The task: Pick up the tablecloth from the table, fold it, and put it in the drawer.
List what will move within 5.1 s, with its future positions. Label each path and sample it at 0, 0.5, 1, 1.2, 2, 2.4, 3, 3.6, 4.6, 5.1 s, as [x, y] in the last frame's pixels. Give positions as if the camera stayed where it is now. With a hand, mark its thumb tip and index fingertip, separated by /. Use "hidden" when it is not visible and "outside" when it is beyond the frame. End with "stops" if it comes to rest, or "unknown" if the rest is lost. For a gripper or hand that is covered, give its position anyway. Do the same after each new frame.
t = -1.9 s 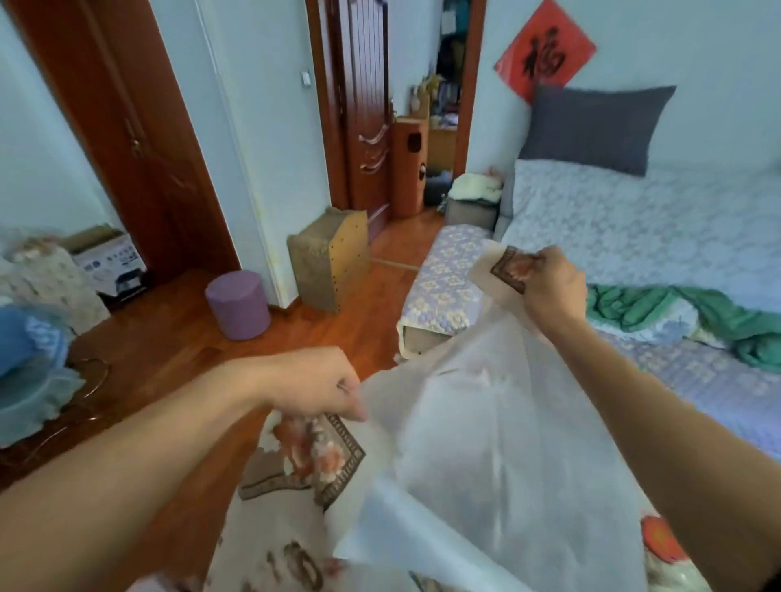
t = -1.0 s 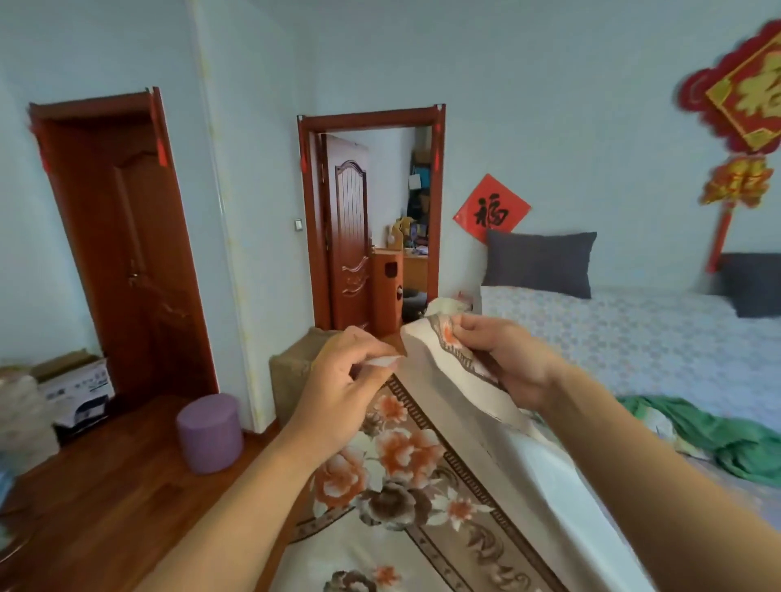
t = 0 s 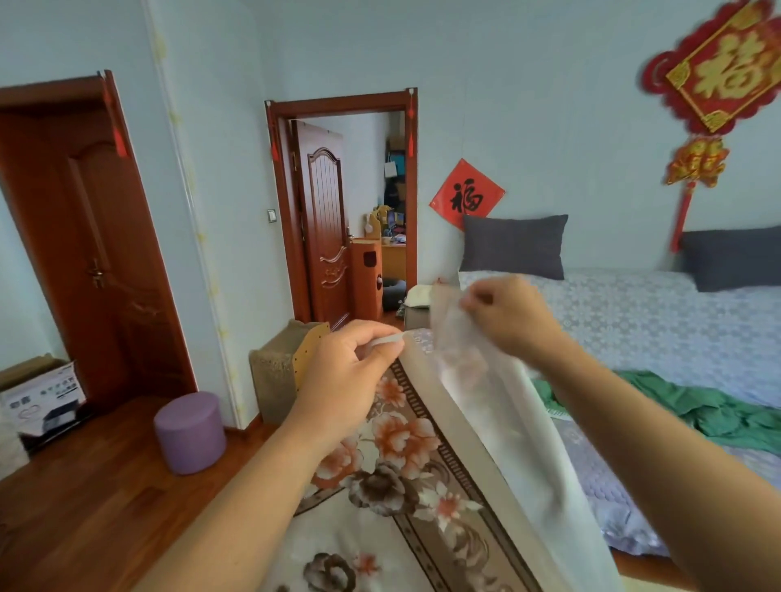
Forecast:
floral tablecloth: [439, 500] [470, 492] [451, 520] [442, 522] [389, 514] [355, 508] [367, 373] [353, 372] [365, 337] [351, 587]
left hand: [399, 335]/[411, 335] [421, 335]/[430, 336] [421, 343]/[430, 323] [399, 324]/[408, 310] [343, 272]/[346, 269] [308, 198]/[302, 198] [123, 226]/[110, 220] [139, 291]/[130, 291] [169, 289]/[168, 287] unknown
right hand: [472, 298]/[471, 322] [444, 272]/[440, 298] [411, 293]/[409, 330] [413, 311]/[413, 340] [495, 466]/[506, 484] [551, 562]/[554, 554] [579, 288]/[578, 292] [532, 224]/[531, 226] [577, 234]/[577, 220] unknown

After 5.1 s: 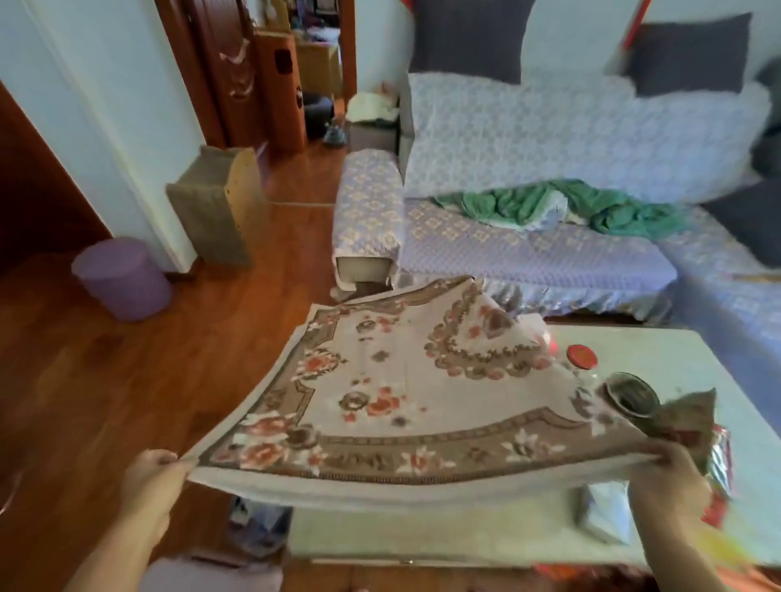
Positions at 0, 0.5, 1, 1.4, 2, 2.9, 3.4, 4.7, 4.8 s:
floral tablecloth: [418, 334] [431, 532] [437, 537] [371, 463] [369, 458] [506, 431] [254, 382] [408, 227] [419, 243]

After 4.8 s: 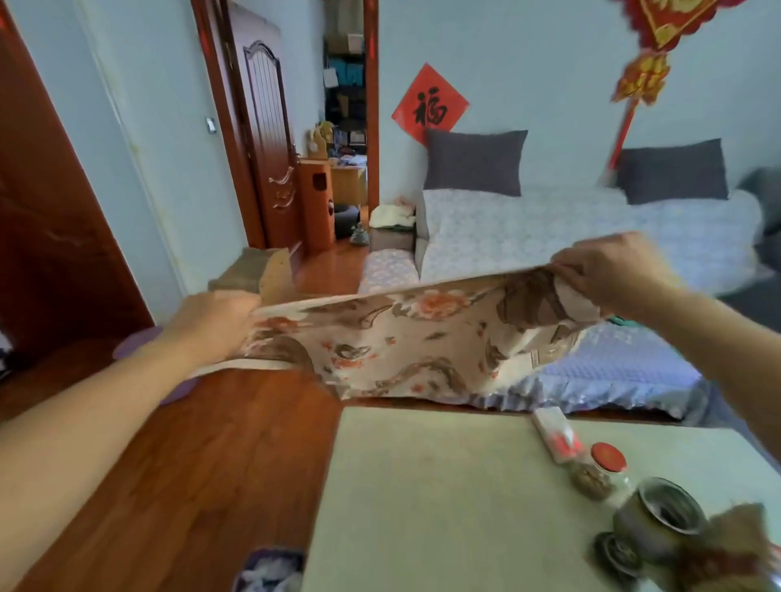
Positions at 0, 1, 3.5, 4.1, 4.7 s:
floral tablecloth: [421, 339] [409, 537] [406, 526] [397, 551] [398, 559]
left hand: [257, 320]/[248, 323] outside outside outside outside
right hand: [564, 264]/[570, 275] outside/[356, 572] [389, 533]/[396, 518] outside outside

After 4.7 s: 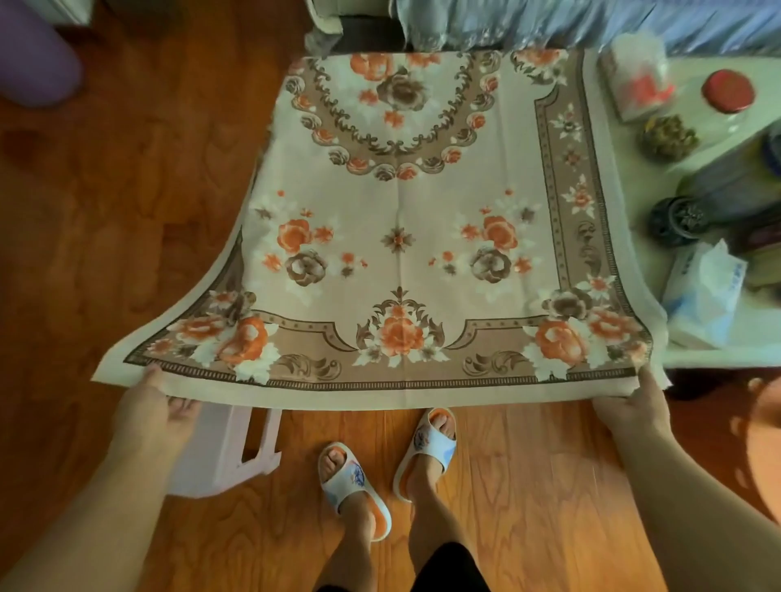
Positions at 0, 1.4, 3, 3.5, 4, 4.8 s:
floral tablecloth: [403, 238] [432, 220] hidden outside [370, 328] [249, 118]
left hand: [168, 356]/[171, 359] [135, 311]/[127, 303] unknown
right hand: [617, 359]/[611, 357] [689, 302]/[688, 304] unknown

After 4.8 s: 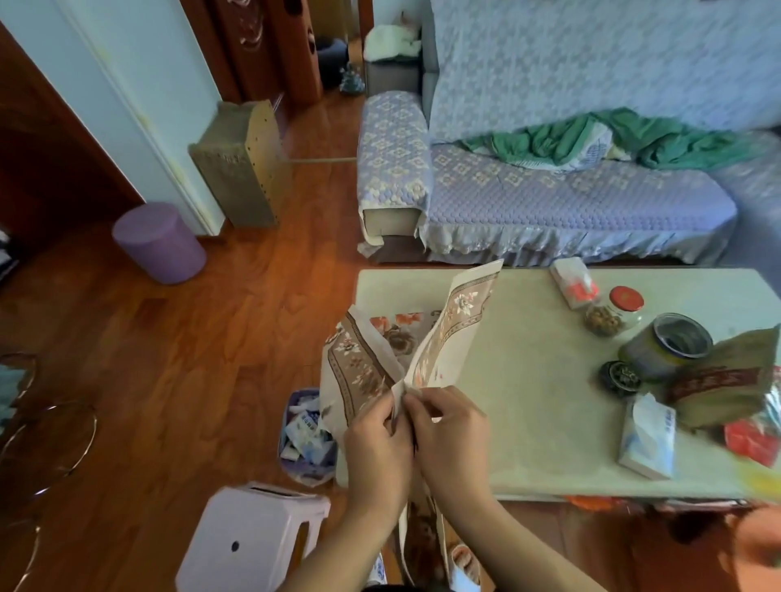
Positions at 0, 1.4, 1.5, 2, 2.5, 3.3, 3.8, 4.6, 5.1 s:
floral tablecloth: [397, 372] [399, 381] [399, 382] [402, 379] [403, 382] [406, 382] [433, 406] [487, 454] [465, 448]
left hand: [406, 405]/[415, 420] [417, 417]/[423, 427] [421, 417]/[426, 427] [415, 413]/[422, 417] [406, 425]/[417, 422] [416, 411]/[421, 421] unknown
right hand: [411, 397]/[407, 408] [430, 409]/[413, 415] [426, 411]/[410, 415] [443, 396]/[410, 419] [407, 447]/[407, 424] [419, 418]/[406, 426] unknown

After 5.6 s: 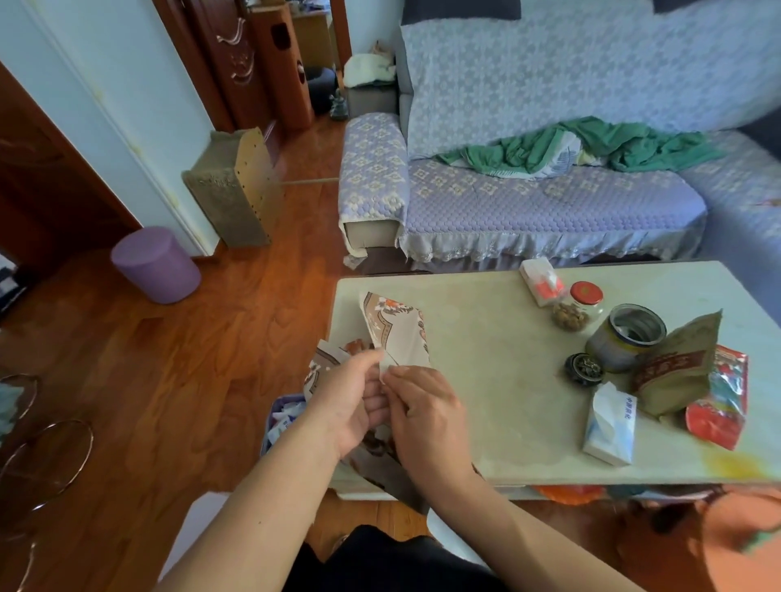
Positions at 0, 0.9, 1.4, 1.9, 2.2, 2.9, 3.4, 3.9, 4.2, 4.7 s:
floral tablecloth: [384, 397] [421, 423] [437, 300] [392, 187] [352, 193] [382, 244] [371, 256] [385, 212] [392, 230] [410, 184]
left hand: [388, 361]/[404, 373] [410, 315]/[407, 313] [304, 97]/[316, 97] outside outside [190, 7]/[195, 6] [170, 28]/[179, 28] [133, 23]/[142, 11] [233, 82]/[250, 77] [236, 186]/[239, 168]
right hand: [387, 385]/[377, 374] [546, 490]/[537, 512] [679, 240]/[677, 259] [629, 131]/[634, 92] [576, 118]/[595, 106] [586, 113]/[582, 90] [574, 150]/[589, 142] outside [523, 46]/[529, 49] [568, 170]/[568, 163]

